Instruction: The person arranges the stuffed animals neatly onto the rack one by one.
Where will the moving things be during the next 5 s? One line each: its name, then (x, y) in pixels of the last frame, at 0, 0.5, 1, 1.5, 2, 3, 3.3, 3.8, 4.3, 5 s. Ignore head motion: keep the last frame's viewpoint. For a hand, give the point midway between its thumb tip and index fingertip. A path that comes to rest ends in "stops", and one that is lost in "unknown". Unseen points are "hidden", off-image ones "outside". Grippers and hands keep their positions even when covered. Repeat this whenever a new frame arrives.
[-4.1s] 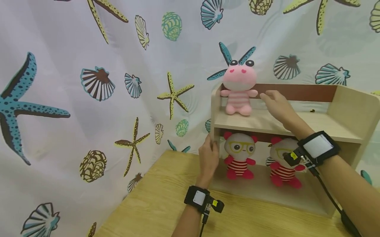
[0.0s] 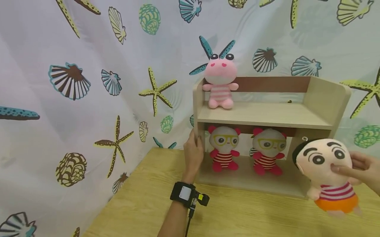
Shin-chan plush doll with orange shorts: (328, 175) (327, 131) (320, 103) (312, 85) (307, 78) (295, 80) (294, 82) stops
right hand: (324, 154) (332, 121) (325, 93) (317, 75) (311, 71) (298, 71) (295, 73) (294, 75) (298, 76) (298, 81)

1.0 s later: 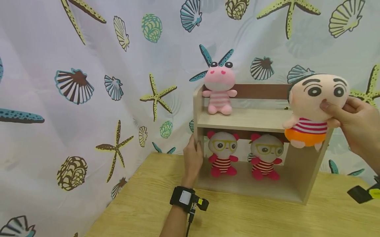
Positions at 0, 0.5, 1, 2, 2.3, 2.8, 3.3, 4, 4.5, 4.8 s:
Shin-chan plush doll with orange shorts: (315, 109) (307, 92) (302, 86) (291, 87) (290, 89) stops
right hand: (320, 100) (311, 83) (306, 79) (293, 79) (291, 81) (289, 82) (294, 84) (293, 88) (298, 91) (302, 93)

